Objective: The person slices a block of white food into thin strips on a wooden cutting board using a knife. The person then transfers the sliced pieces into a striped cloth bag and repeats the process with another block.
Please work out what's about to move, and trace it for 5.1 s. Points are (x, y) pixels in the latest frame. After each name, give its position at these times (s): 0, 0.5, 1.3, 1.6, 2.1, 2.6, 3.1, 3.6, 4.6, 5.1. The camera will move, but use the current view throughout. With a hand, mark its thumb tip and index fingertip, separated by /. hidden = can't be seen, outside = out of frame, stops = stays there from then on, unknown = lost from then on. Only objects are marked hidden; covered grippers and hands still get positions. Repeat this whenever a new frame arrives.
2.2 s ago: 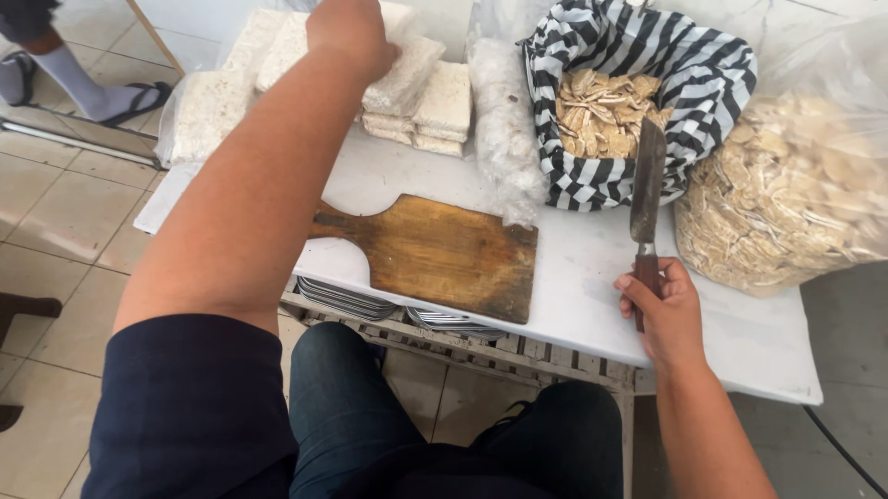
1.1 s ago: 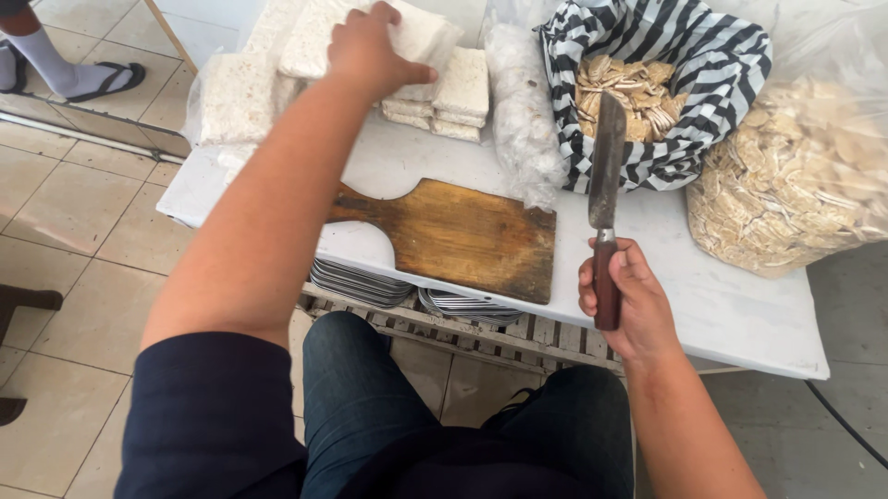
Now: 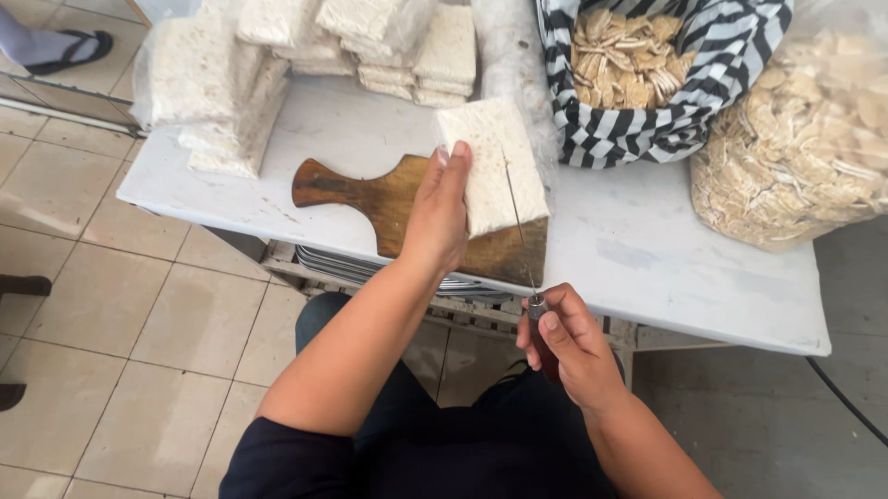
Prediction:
knife with wooden handle: (529, 270) (525, 279) (524, 286) (522, 299) (522, 313) (518, 291) (505, 277) (522, 297) (521, 295) (512, 286)
white tempeh block: (491, 166) (492, 181) (493, 184) (490, 182) (493, 193) (503, 206) (506, 212) (509, 216) (504, 220) (509, 235)
clear plastic wrapper: (502, 161) (505, 176) (506, 179) (506, 178) (524, 188) (536, 202) (538, 209) (542, 215) (540, 220) (545, 235)
left hand: (459, 148)/(475, 131) (461, 173)/(477, 154) (461, 179)/(476, 158) (451, 173)/(469, 156) (458, 176)/(458, 156) (475, 195)/(471, 172) (476, 179)/(462, 168) (483, 184)/(467, 160) (477, 188)/(467, 168) (483, 201)/(480, 185)
right hand: (548, 312)/(529, 310) (547, 321)/(529, 323) (547, 330)/(528, 329) (545, 345)/(529, 339) (545, 359)/(530, 351) (539, 333)/(535, 285) (533, 324)/(531, 273) (547, 347)/(542, 296) (553, 351)/(545, 304) (554, 343)/(543, 305)

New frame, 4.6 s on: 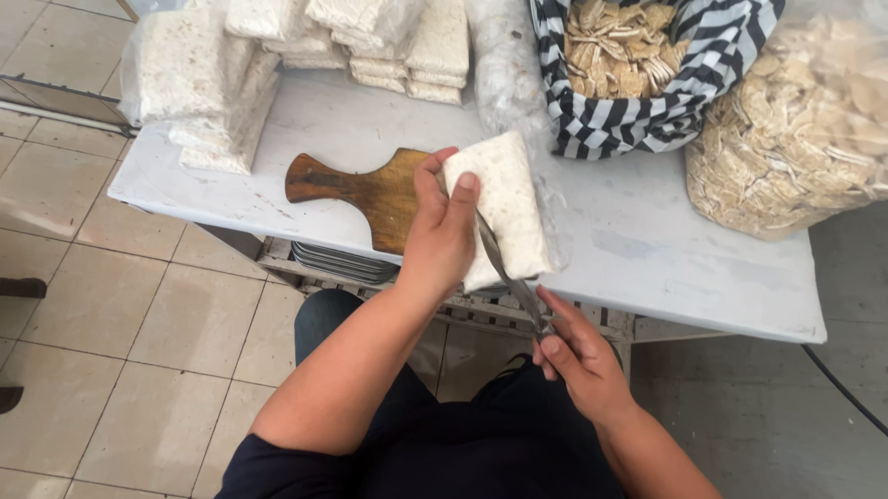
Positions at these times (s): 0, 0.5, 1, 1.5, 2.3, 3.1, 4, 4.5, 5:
knife with wooden handle: (518, 287) (508, 278) (505, 276) (512, 241) (496, 232) (516, 233) (591, 171) (576, 166) (585, 153)
white tempeh block: (499, 211) (509, 225) (506, 228) (542, 266) (522, 266) (478, 257) (526, 230) (510, 211) (506, 220)
white tempeh half block: hidden hidden hidden hidden hidden (552, 236) (555, 255) (563, 259) (564, 245)
clear plastic wrapper: (536, 211) (540, 226) (541, 228) (580, 255) (564, 255) (548, 226) (532, 261) (544, 253) (544, 238)
left hand: (471, 178)/(462, 159) (478, 192)/(475, 176) (468, 197)/(468, 179) (494, 207)/(502, 198) (465, 212)/(497, 205) (495, 208)/(487, 193) (539, 226)/(523, 182) (530, 247)/(517, 199) (524, 238)/(536, 198)
right hand: (550, 342)/(542, 296) (550, 334)/(539, 297) (548, 330)/(539, 287) (549, 306)/(543, 267) (541, 291)/(529, 264) (545, 272)/(526, 270) (557, 231)/(564, 201) (560, 241)/(559, 201) (565, 228)/(562, 197)

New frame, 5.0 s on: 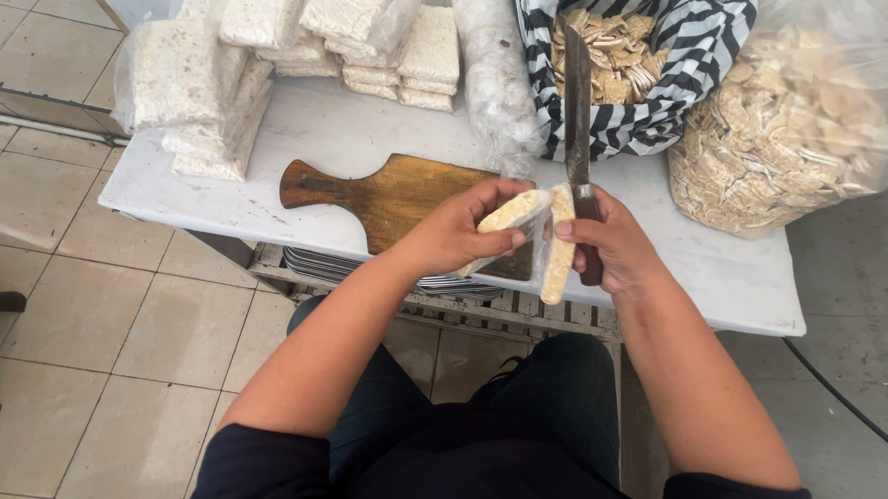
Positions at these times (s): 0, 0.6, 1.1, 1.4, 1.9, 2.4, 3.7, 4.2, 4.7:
knife with wooden handle: (579, 155) (595, 169) (600, 166) (570, 167) (620, 142) (604, 164) (613, 168) (594, 133) (562, 107)
white tempeh block: (508, 219) (399, 156) (410, 195) stops
white tempeh half block: (559, 245) (560, 242) (547, 226) (514, 205) (521, 220) (455, 182) (446, 215) stops
clear plastic wrapper: (540, 238) (511, 210) (518, 203) (531, 210) (550, 220) (522, 232) (546, 216) (515, 152) hidden
clear bag stuffed with crumpled plastic: (499, 87) (499, 87) (499, 87) (499, 87) (499, 87) (499, 87) (499, 87) (499, 87) (503, 64)
left hand: (521, 239)/(532, 199) (423, 146)/(415, 120) (514, 213)/(495, 173) (536, 238)/(515, 175) (534, 244)/(520, 196) (460, 165)/(447, 140) (537, 232)/(539, 223) (513, 173)/(507, 133) (509, 160)/(498, 121)
right hand: (560, 228)/(557, 198) (562, 225)/(572, 204) (556, 206)/(567, 197) (556, 205)/(546, 202) (560, 209)/(576, 172) (569, 247)/(566, 202) (545, 224)/(565, 195) (542, 172)/(557, 166) (523, 133)/(542, 113)

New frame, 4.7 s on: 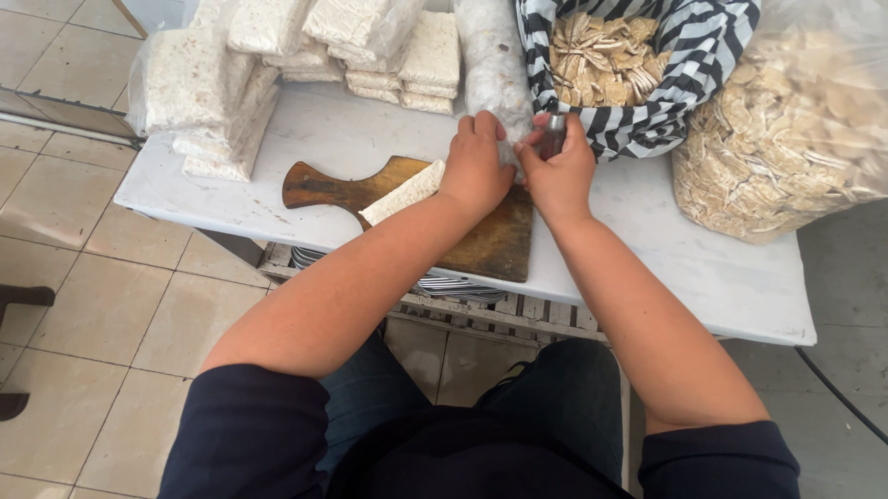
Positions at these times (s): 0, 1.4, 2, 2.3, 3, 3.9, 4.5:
knife with wooden handle: (558, 118) (543, 64) (541, 55) (536, 83) (544, 67) (530, 251) (492, 261)
white tempeh block: (405, 194) hidden hidden hidden hidden (396, 192) (380, 205)
white tempeh half block: (428, 222) (428, 222) (428, 222) (428, 222) (428, 222) (412, 219) (383, 229)
clear bag stuffed with crumpled plastic: (495, 76) (489, 64) (484, 55) (489, 71) (488, 60) (485, 104) (485, 104)
left hand: (507, 169)/(495, 131) (481, 132)/(470, 120) (485, 121)/(478, 119) (479, 107)/(476, 107) (492, 122)/(490, 124) (441, 254)/(409, 185) (408, 257)/(399, 190)
right hand: (519, 143)/(538, 123) (496, 122)/(551, 80) (495, 115)/(549, 64) (500, 141)/(551, 75) (490, 112)/(548, 68) (544, 299)/(546, 273) (503, 302)/(504, 280)

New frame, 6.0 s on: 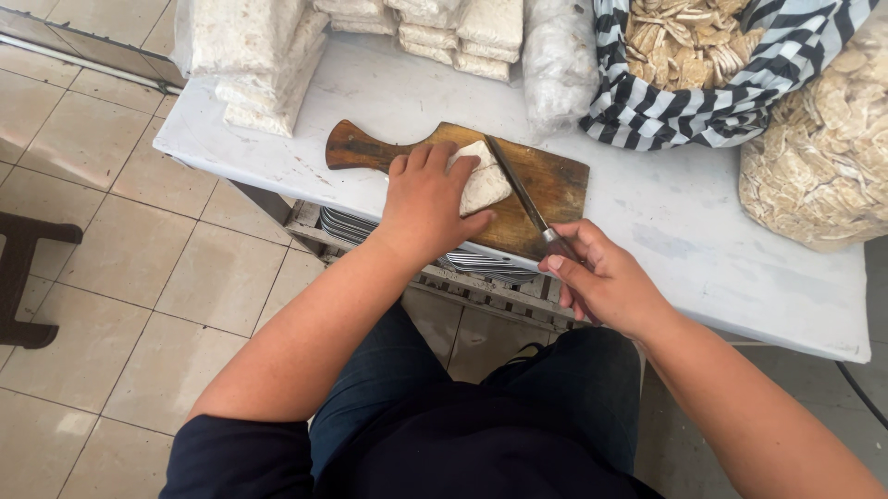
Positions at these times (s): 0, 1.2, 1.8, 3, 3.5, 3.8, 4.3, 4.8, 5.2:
knife with wooden handle: (541, 226) (521, 208) (529, 214) (542, 238) (547, 237) (547, 243) (558, 242) (539, 234) (541, 237)
left hand: (485, 214)/(471, 162) (494, 197)/(487, 163) stops
right hand: (552, 261)/(546, 239) (533, 234)/(535, 230) (542, 242)/(541, 236) (560, 270)/(552, 261) (565, 269)/(559, 262) (568, 274)/(561, 269) (574, 271)/(566, 261) (555, 260)/(549, 251) (554, 258)/(554, 260)

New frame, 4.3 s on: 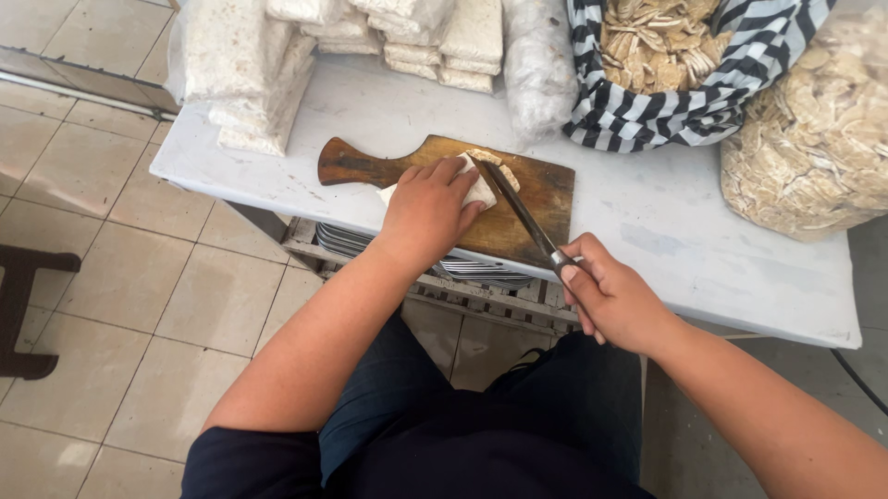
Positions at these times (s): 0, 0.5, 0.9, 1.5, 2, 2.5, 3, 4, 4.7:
knife with wooden handle: (547, 245) (527, 238) (530, 242) (538, 239) (507, 214) (568, 289) (530, 245) (534, 249) (522, 246)
right hand: (563, 273)/(555, 263) (544, 263)/(539, 255) (543, 261)/(544, 263) (557, 266)/(551, 260) (518, 231)/(518, 230) (587, 314)/(580, 306) (548, 272)/(544, 264) (556, 280)/(552, 272) (537, 266)/(534, 268)

